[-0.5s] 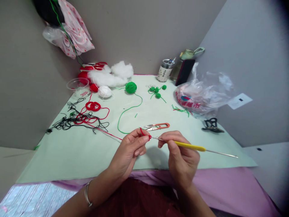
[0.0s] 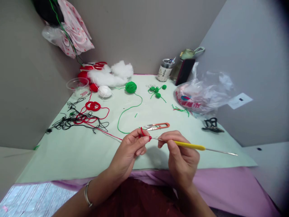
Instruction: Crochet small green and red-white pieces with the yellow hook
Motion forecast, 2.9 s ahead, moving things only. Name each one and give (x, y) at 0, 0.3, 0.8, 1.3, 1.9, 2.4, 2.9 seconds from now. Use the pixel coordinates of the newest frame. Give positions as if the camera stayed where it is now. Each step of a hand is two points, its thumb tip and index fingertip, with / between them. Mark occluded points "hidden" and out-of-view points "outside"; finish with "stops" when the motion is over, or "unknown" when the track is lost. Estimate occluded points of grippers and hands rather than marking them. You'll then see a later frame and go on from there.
yellow-handled crochet hook: (190, 146) (188, 143) (185, 139) (186, 140) (181, 144) stops
left hand: (152, 136)/(150, 138) (152, 135)/(149, 138) (157, 140)/(152, 131) (157, 138)/(149, 136) (157, 139)/(152, 133) (154, 136)/(152, 130) (155, 139)/(150, 126)
right hand: (168, 140)/(162, 140) (168, 139)/(162, 139) (168, 134)/(162, 136) (167, 135)/(161, 135) (161, 138)/(155, 138) stops

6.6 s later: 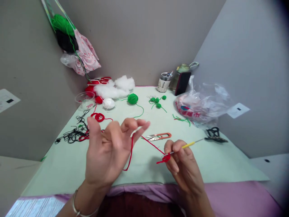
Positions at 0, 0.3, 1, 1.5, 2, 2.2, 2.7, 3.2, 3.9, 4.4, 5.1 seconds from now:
yellow-handled crochet hook: (187, 145) (191, 150) (172, 175) (183, 149) (178, 177) (185, 166) (167, 176) (183, 150) (187, 151) (186, 145) (187, 156)
small red crochet piece with trailing yarn: (166, 159) (160, 154) (157, 149) (155, 147) (153, 150) (153, 149) (154, 149) (154, 150) (153, 147) (156, 150) (158, 149)
left hand: (97, 114)/(132, 147) (157, 147)/(164, 136) (159, 150)/(152, 132) (156, 148)/(155, 136) (156, 147)/(151, 133) (155, 146)/(156, 139) (158, 147)/(156, 137) (158, 151)/(158, 140) (156, 147)/(154, 135) (156, 147)/(159, 138) (163, 151)/(163, 140)
right hand: (178, 146)/(174, 151) (177, 148)/(171, 150) (159, 151)/(154, 146) (165, 144)/(161, 142) (158, 156)/(151, 150) (163, 153)/(156, 148) (157, 153)/(150, 148) (166, 146)/(161, 146) (168, 147)/(161, 148) (172, 145)/(164, 146) (165, 148)/(160, 149)

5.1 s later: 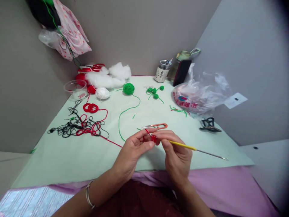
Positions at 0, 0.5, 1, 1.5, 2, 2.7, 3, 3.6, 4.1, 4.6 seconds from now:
yellow-handled crochet hook: (183, 145) (187, 144) (181, 150) (190, 141) (190, 141) (188, 140) (187, 141) (185, 142) (185, 140) (187, 144)
small red crochet piece with trailing yarn: (154, 139) (150, 138) (154, 139) (148, 136) (149, 137) (149, 137) (149, 138) stops
left hand: (158, 141)/(159, 129) (152, 136)/(151, 129) (155, 138)/(156, 130) (151, 135)/(150, 132) (151, 135)/(149, 134) (151, 135)/(149, 134) (151, 135)/(149, 135) (153, 137)/(150, 137) (153, 137)/(151, 137) (152, 135)/(149, 137)
right hand: (161, 138)/(155, 138) (168, 138)/(164, 137) (164, 140)/(158, 136) (172, 136)/(166, 137) (171, 136)/(165, 137) (170, 136)/(164, 136) (169, 135)/(163, 137) (166, 136)/(161, 136) stops

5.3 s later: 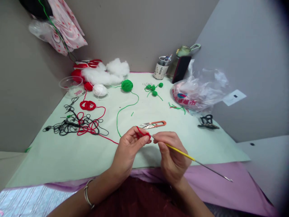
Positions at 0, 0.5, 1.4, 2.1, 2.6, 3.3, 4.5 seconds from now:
yellow-handled crochet hook: (182, 153) (177, 145) (177, 142) (181, 146) (160, 165) (160, 164) (182, 142)
small red crochet piece with trailing yarn: (148, 136) (152, 139) (152, 141) (150, 138) hidden hidden (153, 138)
left hand: (153, 134)/(148, 135) (153, 136)/(148, 123) (153, 138)/(151, 125) (151, 137)/(150, 125) (150, 136)/(149, 125) (152, 136)/(151, 126) (155, 136)/(157, 127)
right hand: (159, 142)/(154, 140) (155, 138)/(149, 137) (158, 137)/(154, 136) (158, 137)/(154, 134) (152, 145)/(144, 141) (151, 143)/(145, 138) (161, 136)/(155, 134)

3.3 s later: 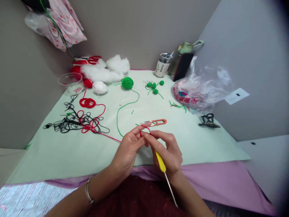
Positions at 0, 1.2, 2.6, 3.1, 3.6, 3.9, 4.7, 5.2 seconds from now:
yellow-handled crochet hook: (160, 162) (183, 141) (186, 137) (187, 140) (182, 139) (166, 158) (185, 135) (181, 137)
left hand: (152, 134)/(152, 124) (156, 134)/(157, 125) (151, 132)/(150, 125) (151, 133)/(150, 124) (157, 137)/(155, 127) (154, 133)/(154, 124) (151, 132)/(152, 121) (156, 135)/(157, 126)
right hand: (152, 141)/(145, 136) (162, 134)/(156, 132) (169, 132)/(163, 133) (168, 135)/(164, 135) (162, 133)/(158, 133) (154, 140)/(148, 136) (166, 133)/(158, 133) (165, 132)/(158, 132)

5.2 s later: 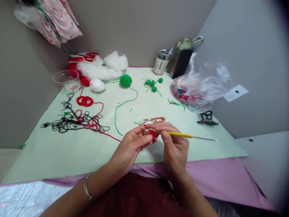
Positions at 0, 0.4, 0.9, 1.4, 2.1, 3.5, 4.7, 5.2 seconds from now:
yellow-handled crochet hook: (180, 134) (175, 148) (181, 135) (178, 140) (173, 136) (177, 132) (174, 135) (171, 135)
small red crochet piece with trailing yarn: (153, 136) (151, 137) (152, 135) (152, 137) (152, 138) (155, 132) (151, 130) (150, 132)
left hand: (155, 133)/(156, 123) (152, 131)/(152, 122) (155, 135)/(153, 124) (154, 134)/(156, 125) (154, 138)/(154, 123) (152, 135)/(151, 125) (145, 128)/(151, 130) (147, 131)/(148, 119)
right hand: (163, 130)/(156, 129) (155, 137)/(150, 132) (164, 130)/(158, 130) (159, 133)/(154, 131) (153, 133)/(153, 132) (155, 127)/(159, 128) (153, 128)/(156, 127) (150, 130)/(154, 129)

